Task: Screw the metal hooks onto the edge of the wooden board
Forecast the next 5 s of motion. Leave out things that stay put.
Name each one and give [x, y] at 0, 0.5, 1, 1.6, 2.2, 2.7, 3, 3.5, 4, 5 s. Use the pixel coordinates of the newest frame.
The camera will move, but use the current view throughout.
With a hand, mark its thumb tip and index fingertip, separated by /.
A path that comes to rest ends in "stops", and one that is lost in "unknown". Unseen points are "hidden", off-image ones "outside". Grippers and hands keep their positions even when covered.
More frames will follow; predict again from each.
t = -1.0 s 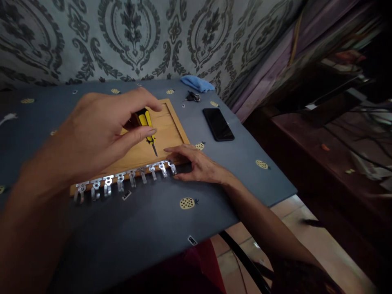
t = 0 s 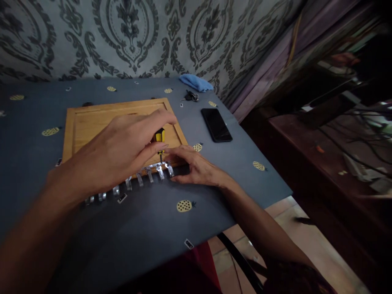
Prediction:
yellow and black screwdriver: [160, 141] [167, 142] [169, 144] [170, 143] [175, 144] [174, 143] [173, 143] [174, 144] [169, 143] [169, 143]
left hand: [162, 140]/[177, 125] [167, 141]/[182, 126] [171, 145]/[183, 134] [174, 142]/[183, 131] [176, 144]/[189, 134] [175, 142]/[188, 132] [174, 142]/[185, 133] [174, 142]/[184, 137] [170, 141]/[184, 137] [170, 141]/[185, 135]
right hand: [171, 178]/[161, 152] [171, 177]/[160, 153] [171, 178]/[162, 156] [170, 178]/[162, 155] [170, 178]/[163, 157] [170, 178]/[162, 155] [170, 178]/[161, 155] [171, 177]/[161, 155] [175, 174]/[167, 138] [185, 165]/[163, 163]

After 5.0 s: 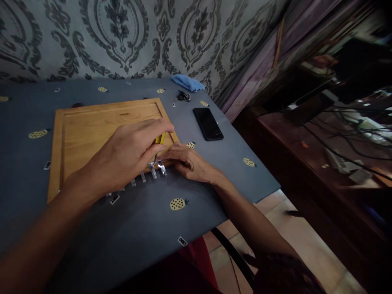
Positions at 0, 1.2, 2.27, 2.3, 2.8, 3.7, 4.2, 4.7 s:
yellow and black screwdriver: [159, 141] [159, 141] [166, 143] [166, 142] [165, 142] [165, 142] [153, 134] [152, 137]
left hand: [160, 140]/[174, 133] [159, 139]/[172, 135] [165, 142]/[178, 136] [165, 142]/[178, 136] [165, 142]/[176, 138] [166, 145]/[168, 142] [156, 134]/[162, 126] [153, 138]/[156, 138]
right hand: [177, 164]/[156, 163] [170, 173]/[154, 153] [164, 178]/[155, 153] [164, 178]/[155, 153] [164, 177]/[156, 155] [164, 178]/[156, 155] [163, 178]/[154, 149] [164, 178]/[154, 149]

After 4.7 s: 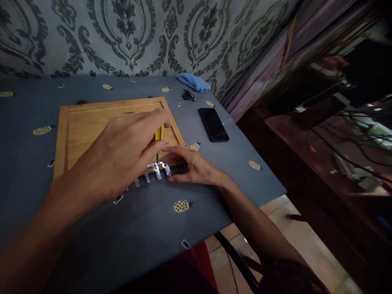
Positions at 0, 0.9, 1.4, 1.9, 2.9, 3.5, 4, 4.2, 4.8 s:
yellow and black screwdriver: [159, 138] [162, 140] [128, 121] [56, 126] [43, 119] [26, 112] [102, 139] [106, 141] [85, 152]
left hand: [160, 139]/[163, 139] [159, 143]/[163, 145] [137, 123]/[142, 109] [63, 124]/[81, 87] [35, 117]/[67, 71] unknown
right hand: [168, 179]/[158, 149] [168, 179]/[159, 153] [176, 148]/[169, 144] [179, 133]/[179, 139] [180, 130]/[181, 125] unknown

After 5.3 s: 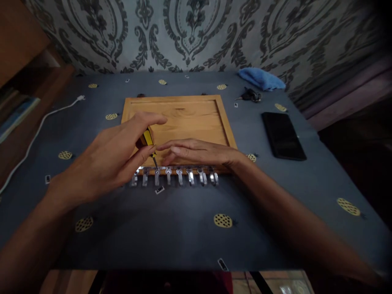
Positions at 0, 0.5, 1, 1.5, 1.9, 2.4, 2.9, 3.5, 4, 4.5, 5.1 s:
left hand: [150, 146]/[164, 123] [149, 148]/[165, 126] [156, 150]/[162, 137] [160, 153]/[159, 146] [161, 152]/[158, 149] [165, 151]/[149, 145] [159, 156]/[162, 144] [165, 152]/[160, 140] [159, 147]/[162, 134] [159, 150]/[165, 137] [155, 149]/[166, 137]
right hand: [167, 150]/[154, 153] [169, 156]/[154, 154] [168, 158]/[154, 156] [167, 160]/[154, 159] [167, 161]/[153, 161] stops

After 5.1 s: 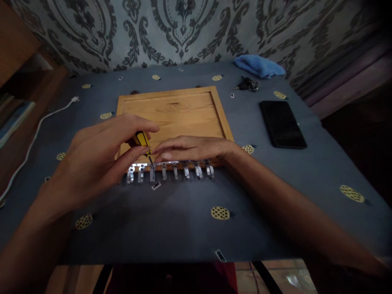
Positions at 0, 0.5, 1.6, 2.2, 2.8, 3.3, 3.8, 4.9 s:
yellow and black screwdriver: [145, 145] [136, 140] [145, 145] [143, 145] [140, 143] [140, 143] [133, 140] [142, 143]
left hand: [143, 144]/[155, 131] [136, 143]/[146, 124] [149, 145]/[157, 132] [153, 146]/[149, 139] [153, 145]/[141, 139] [155, 144]/[139, 138] [144, 142]/[135, 124] [144, 143]/[142, 135]

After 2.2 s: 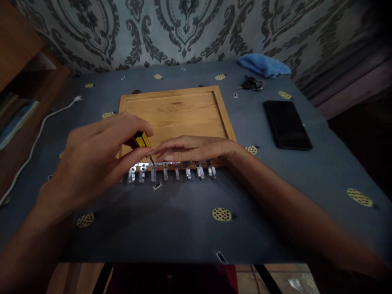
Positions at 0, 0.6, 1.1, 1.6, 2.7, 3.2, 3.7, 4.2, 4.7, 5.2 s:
yellow and black screwdriver: [145, 145] [141, 143] [142, 143] [135, 140] [143, 143] [129, 134] [141, 143] [143, 144] [143, 146] [129, 133]
left hand: [154, 146]/[150, 139] [155, 144]/[142, 139] [157, 143]/[141, 138] [146, 142]/[137, 123] [145, 142]/[144, 135] [133, 135]/[133, 123] [146, 144]/[144, 139] [147, 146]/[146, 139] [145, 148]/[148, 137] [133, 130]/[131, 116]

